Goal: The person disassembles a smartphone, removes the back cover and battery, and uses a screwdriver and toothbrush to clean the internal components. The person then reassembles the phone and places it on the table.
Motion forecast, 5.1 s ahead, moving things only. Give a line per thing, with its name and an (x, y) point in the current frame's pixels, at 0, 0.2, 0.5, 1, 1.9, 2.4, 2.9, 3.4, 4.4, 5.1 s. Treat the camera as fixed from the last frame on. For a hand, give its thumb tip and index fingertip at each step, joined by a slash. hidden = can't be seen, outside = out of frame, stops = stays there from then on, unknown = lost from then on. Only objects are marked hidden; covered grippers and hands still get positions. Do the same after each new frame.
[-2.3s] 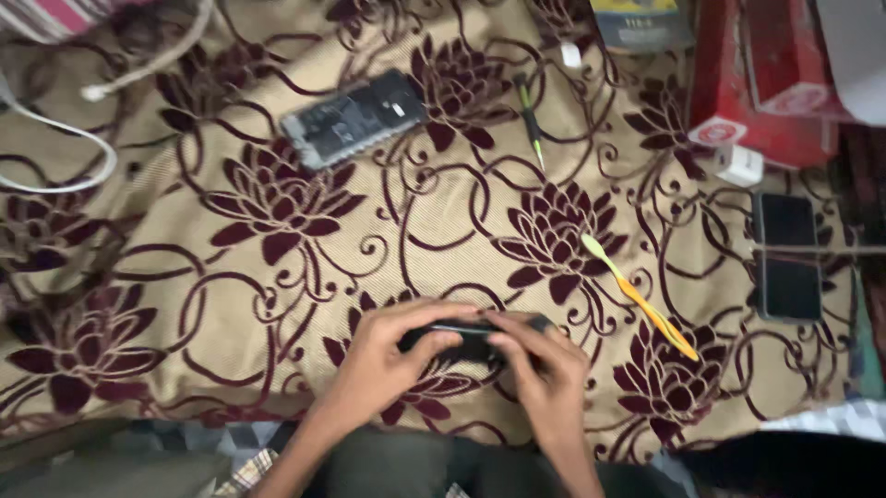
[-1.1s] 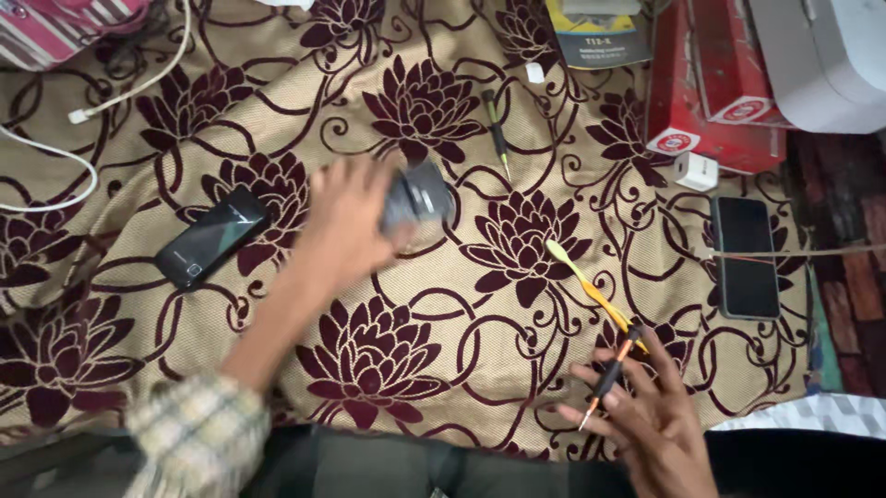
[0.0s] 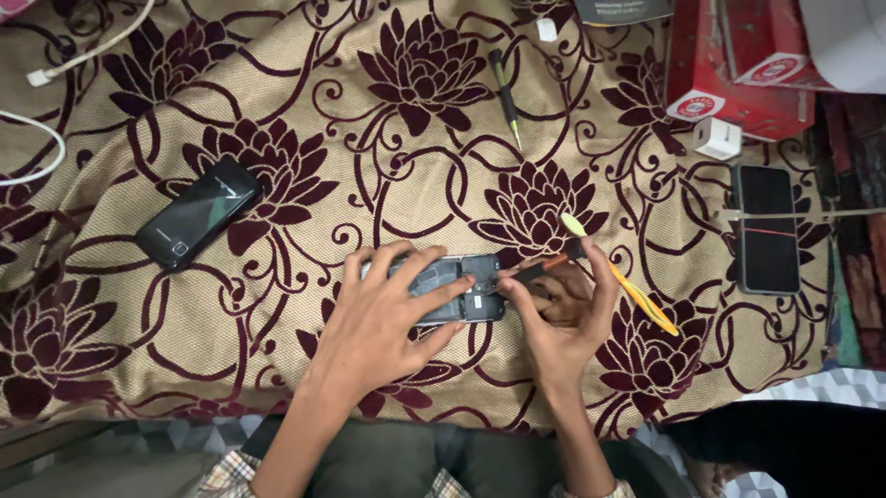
orange and black screwdriver: (540, 268) (539, 269) (528, 273) (528, 270) (506, 269) (511, 277) (476, 265) (473, 262) hidden hidden
left hand: (457, 328)/(466, 284) (458, 327)/(465, 284) (459, 327)/(465, 284) (460, 328)/(466, 286) (461, 327)/(466, 282) (456, 330)/(463, 283) (483, 294)/(477, 272) (481, 287)/(470, 219) (485, 298)/(521, 259) (482, 296)/(525, 276)
right hand: (514, 285)/(586, 238) (513, 287)/(584, 240) (503, 288)/(556, 252) (520, 284)/(571, 240) (501, 282)/(524, 245) (509, 293)/(533, 247) (661, 307)/(668, 261) (743, 248)/(788, 232) (735, 248)/(787, 233) (621, 314)/(650, 302)

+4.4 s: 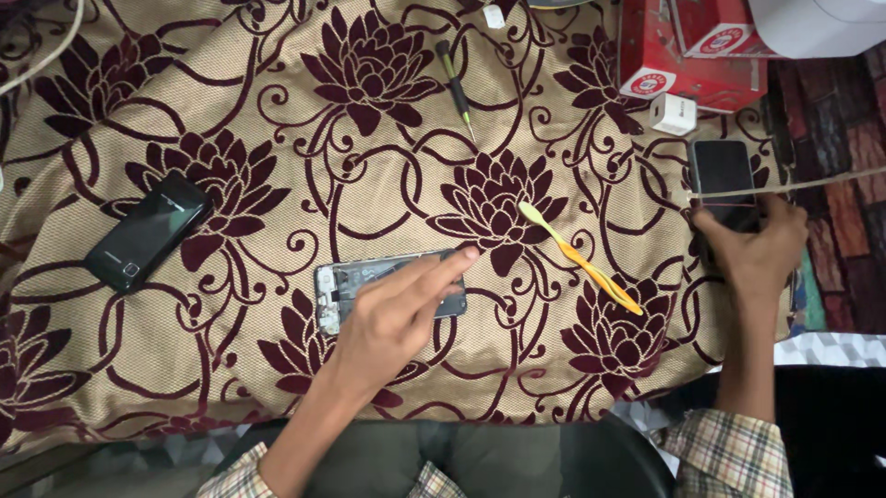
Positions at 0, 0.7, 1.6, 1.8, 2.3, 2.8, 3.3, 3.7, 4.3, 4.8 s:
opened smartphone with exposed battery: (390, 292) (390, 292) (390, 288) (385, 292) (390, 288) (398, 284) (396, 281) (399, 275) (401, 269) (404, 269)
orange and black screwdriver: hidden hidden (450, 260) (467, 261) (468, 272) (456, 276) (471, 256) (470, 255) (501, 241) (468, 251)
small black motherboard cover plate: (450, 288) (450, 288) (442, 279) (438, 283) (443, 279) (451, 277) (450, 277) (452, 272) (455, 266) (461, 269)
left hand: (439, 290)/(465, 248) (433, 288)/(469, 265) (445, 303)/(424, 242) (448, 324)/(424, 256) (451, 322)/(433, 263) (449, 318)/(435, 262) (450, 321)/(433, 265) (451, 315)/(439, 263) stops
right hand: (701, 221)/(751, 201) (580, 295)/(605, 282) (449, 280)/(468, 243) (447, 282)/(486, 240) (455, 294)/(496, 261) (442, 309)/(474, 271) (455, 299)/(489, 247) (460, 281)/(488, 232) (481, 257)/(537, 208) (468, 274)/(490, 232)

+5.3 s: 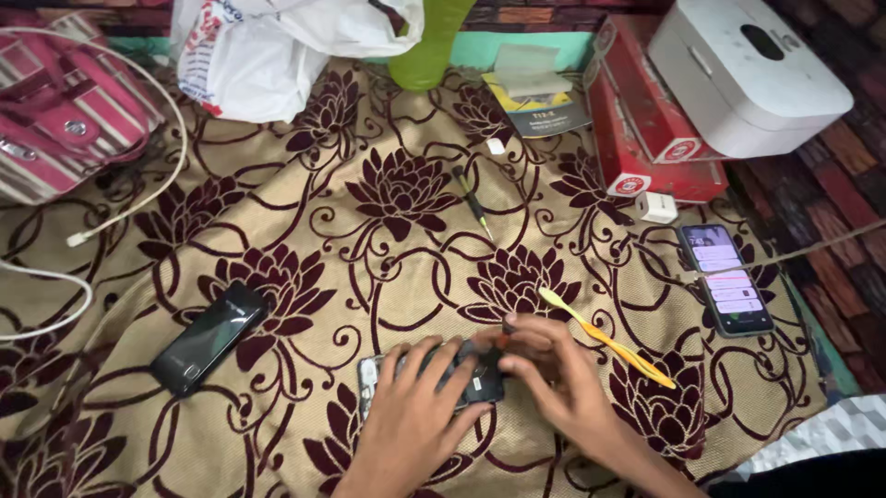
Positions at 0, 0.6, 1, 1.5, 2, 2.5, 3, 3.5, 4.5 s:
orange and black screwdriver: (498, 344) (503, 343) (494, 344) (504, 335) (497, 342) (521, 323) (498, 349) (497, 354) (497, 338)
small black motherboard cover plate: (483, 372) (485, 368) (479, 373) (476, 368) (473, 368) (470, 369) (466, 377) stops
left hand: (489, 409)/(468, 357) (488, 409)/(467, 355) (484, 409)/(464, 360) (483, 405)/(462, 356) (481, 407)/(460, 357) (487, 413)/(445, 335) (487, 433)/(440, 345) (483, 438)/(445, 343) (481, 439)/(445, 347)
right hand: (507, 366)/(510, 323) (508, 360)/(516, 310) (498, 366)/(499, 327) (513, 348)/(528, 299) (503, 359)/(515, 313) (520, 346)/(534, 298) (482, 422)/(476, 348) (486, 423)/(480, 349) (488, 398)/(485, 349)

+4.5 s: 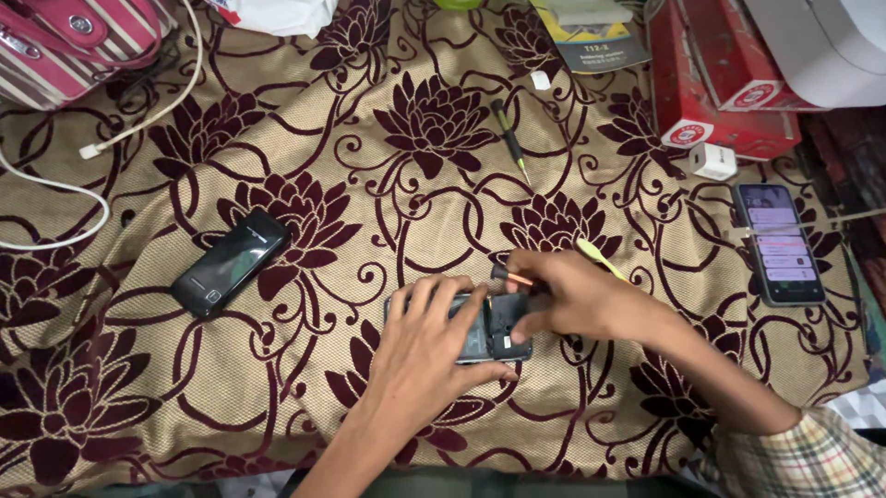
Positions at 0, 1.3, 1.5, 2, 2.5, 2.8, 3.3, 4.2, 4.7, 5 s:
orange and black screwdriver: (533, 284) (645, 271) (645, 274) (650, 261) (634, 265) (627, 267) (633, 264) (628, 263) (625, 264) (618, 274)
small black motherboard cover plate: (509, 325) (550, 301) (557, 297) (557, 297) (557, 297) (557, 297) (569, 298) stops
left hand: (510, 384)/(478, 289) (631, 397)/(615, 325) (586, 399)/(568, 326) (536, 359)/(508, 282) (537, 357)/(503, 272) (560, 370)/(525, 271) (571, 330)/(546, 282) (572, 334)/(551, 281) (571, 334)/(551, 284) (571, 334)/(552, 275)
right hand: (518, 344)/(518, 295) (670, 266)/(646, 228) (621, 276)/(638, 231) (628, 275)/(629, 245) (617, 284)/(647, 236) (612, 284)/(669, 220) (612, 283)/(687, 228) (611, 282)/(676, 230) (609, 284)/(676, 230) (606, 293)/(662, 244)

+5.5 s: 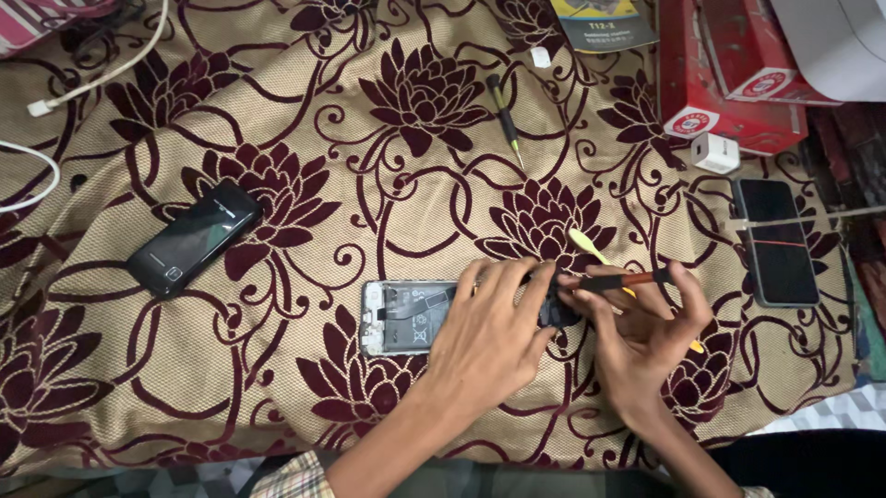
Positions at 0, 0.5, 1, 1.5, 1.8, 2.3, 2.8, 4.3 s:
orange and black screwdriver: (612, 281) (599, 281) (592, 275) (589, 281) (624, 286) (637, 289) (634, 277) (628, 280)
small black motherboard cover plate: (555, 300) (553, 301) (553, 298) (551, 298) (554, 299) (550, 316) (511, 332) (552, 277)
left hand: (549, 331)/(542, 262) (548, 333)/(539, 264) (548, 334)/(544, 268) (546, 335)/(544, 268) (541, 335)/(547, 264) (550, 285)/(556, 264) (481, 364)/(529, 312) (559, 275)/(559, 254)
right hand: (597, 297)/(667, 266) (589, 294)/(647, 264) (577, 291)/(641, 253) (571, 293)/(631, 266) (590, 298)/(676, 275) (603, 296)/(702, 274) (605, 290)/(701, 265) (598, 293)/(678, 262)

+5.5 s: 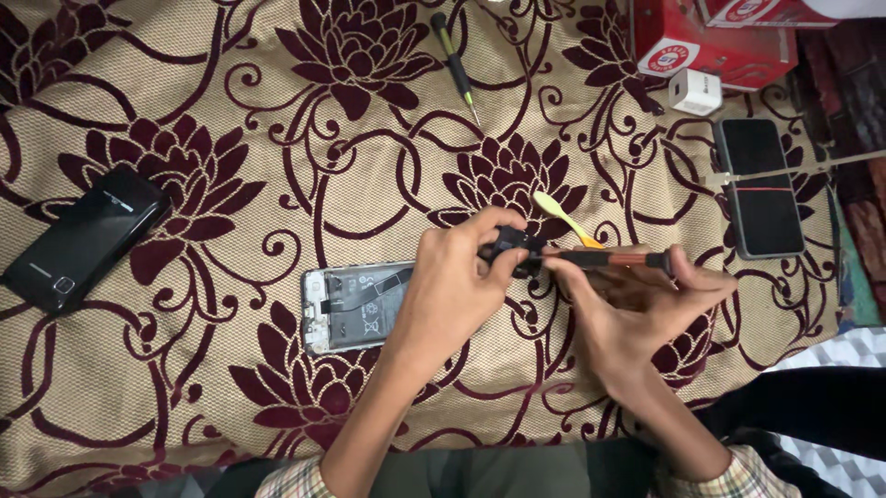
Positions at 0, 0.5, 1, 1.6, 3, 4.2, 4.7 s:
orange and black screwdriver: (599, 259) (592, 268) (564, 285) (561, 283) (554, 276) (564, 256) (596, 218)
small black motherboard cover plate: (512, 250) (517, 238) (520, 228) (511, 225) (511, 226) (509, 225) (502, 226)
left hand: (519, 251)/(524, 226) (510, 247)/(527, 191) (500, 238)/(524, 205) (503, 236)/(517, 212) (502, 236)/(517, 205) (500, 213)/(500, 213) (504, 216)/(505, 209)
right hand: (561, 263)/(668, 255) (582, 269)/(642, 280) (547, 279)/(552, 256) (537, 273)/(546, 252) (548, 283)/(534, 257) (567, 267)/(580, 243) (585, 244)/(595, 207)

